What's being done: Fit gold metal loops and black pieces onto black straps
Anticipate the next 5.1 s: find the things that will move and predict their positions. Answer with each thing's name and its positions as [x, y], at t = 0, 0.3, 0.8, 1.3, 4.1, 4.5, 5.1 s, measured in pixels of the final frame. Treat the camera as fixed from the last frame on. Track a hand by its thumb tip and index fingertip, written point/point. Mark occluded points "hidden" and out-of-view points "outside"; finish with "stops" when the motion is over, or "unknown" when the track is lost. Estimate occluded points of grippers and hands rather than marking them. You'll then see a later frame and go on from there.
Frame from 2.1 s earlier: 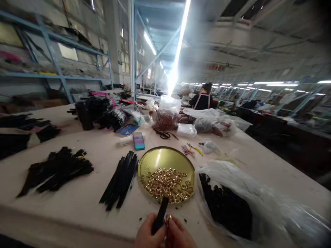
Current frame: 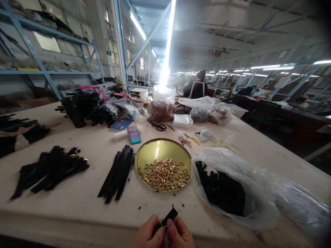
black strap: [167, 220] [167, 225] [167, 230] [169, 231] hidden [173, 214] [172, 226]
gold metal loop: [165, 226] [168, 230] [166, 238] hidden hidden hidden hidden
small black keeper piece: hidden hidden hidden hidden [213, 189] [184, 210] [180, 222]
left hand: [166, 227]/[162, 234] [167, 230]/[164, 239] [164, 227]/[162, 241] [160, 229]/[162, 242] unknown
right hand: [169, 219]/[165, 225] [171, 220]/[168, 228] [170, 223]/[168, 229] [167, 233]/[165, 225] [213, 188]/[213, 185] [188, 213]/[185, 206] [185, 221]/[183, 223]

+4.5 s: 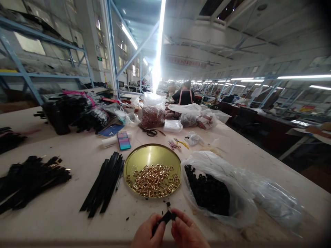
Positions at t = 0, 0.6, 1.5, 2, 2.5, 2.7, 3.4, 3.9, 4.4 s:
black strap: [162, 222] [161, 235] [161, 240] outside outside outside outside outside outside
gold metal loop: hidden hidden [161, 241] [168, 241] [175, 240] [177, 243] outside outside outside
small black keeper piece: [173, 216] [169, 229] hidden hidden hidden hidden hidden hidden hidden
right hand: [176, 218]/[174, 212] [173, 227]/[173, 231] unknown

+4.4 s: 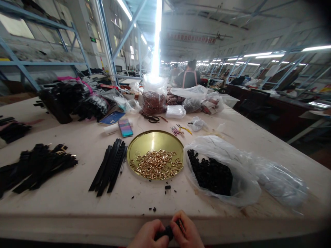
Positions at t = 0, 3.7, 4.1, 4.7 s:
black strap: [165, 234] [150, 201] stops
gold metal loop: [182, 225] [173, 196] stops
right hand: [172, 221]/[172, 228] [205, 176]/[202, 176] [203, 178]/[202, 178] [177, 201]/[178, 208]

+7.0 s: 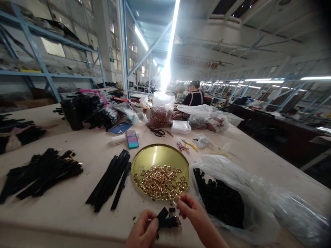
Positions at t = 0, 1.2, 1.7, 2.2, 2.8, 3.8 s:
black strap: [160, 219] hidden outside [168, 247] outside outside
gold metal loop: [176, 201] [177, 227] [170, 243] [167, 246] outside outside
right hand: [176, 200]/[177, 206] [179, 229]/[176, 222] [175, 243]/[170, 238] [173, 243]/[170, 246] [175, 243]/outside [174, 245]/outside

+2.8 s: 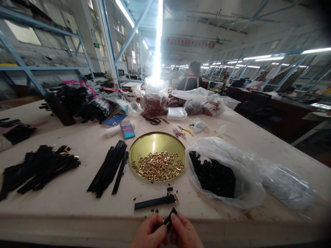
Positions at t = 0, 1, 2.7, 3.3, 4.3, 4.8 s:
black strap: [166, 221] [167, 223] [170, 200] [170, 218] [163, 218] [166, 231]
gold metal loop: [166, 225] [164, 226] hidden hidden [164, 215] [168, 220]
small black keeper piece: hidden hidden [186, 194] [177, 213] hidden hidden
left hand: [169, 225]/[164, 232] [164, 229]/[162, 234] [173, 202]/[173, 207] [170, 218]/[170, 226] [168, 220]/[169, 222] [167, 225]/[165, 230]
right hand: [172, 215]/[167, 223] [170, 217]/[167, 223] [187, 189]/[181, 194] [179, 212]/[171, 205] [177, 220]/[167, 221] [174, 223]/[173, 228]

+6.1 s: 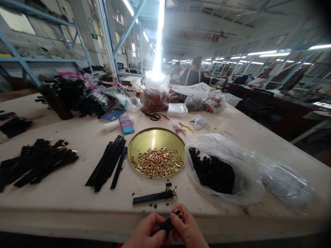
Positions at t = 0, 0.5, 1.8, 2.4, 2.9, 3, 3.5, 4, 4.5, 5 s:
black strap: [167, 226] [168, 230] [169, 234] [165, 242] [165, 239] [166, 241] [168, 238] [167, 237] [167, 239] [165, 206]
gold metal loop: [178, 214] [181, 224] hidden hidden hidden hidden [181, 235] [182, 232] hidden hidden
left hand: [167, 234]/[166, 229] [168, 237]/[167, 232] [171, 241]/[168, 231] outside outside outside [166, 241]/outside [164, 246]/[166, 247] [166, 247]/outside [165, 209]/[165, 209]
right hand: [171, 211]/[173, 216] [169, 227]/[172, 226] [172, 233]/[170, 233] [171, 246]/[166, 242] [170, 238]/[165, 230] [170, 240]/[164, 232] [172, 237]/[166, 230] [173, 228]/[167, 223] [170, 240]/[163, 228] [173, 200]/[172, 209]

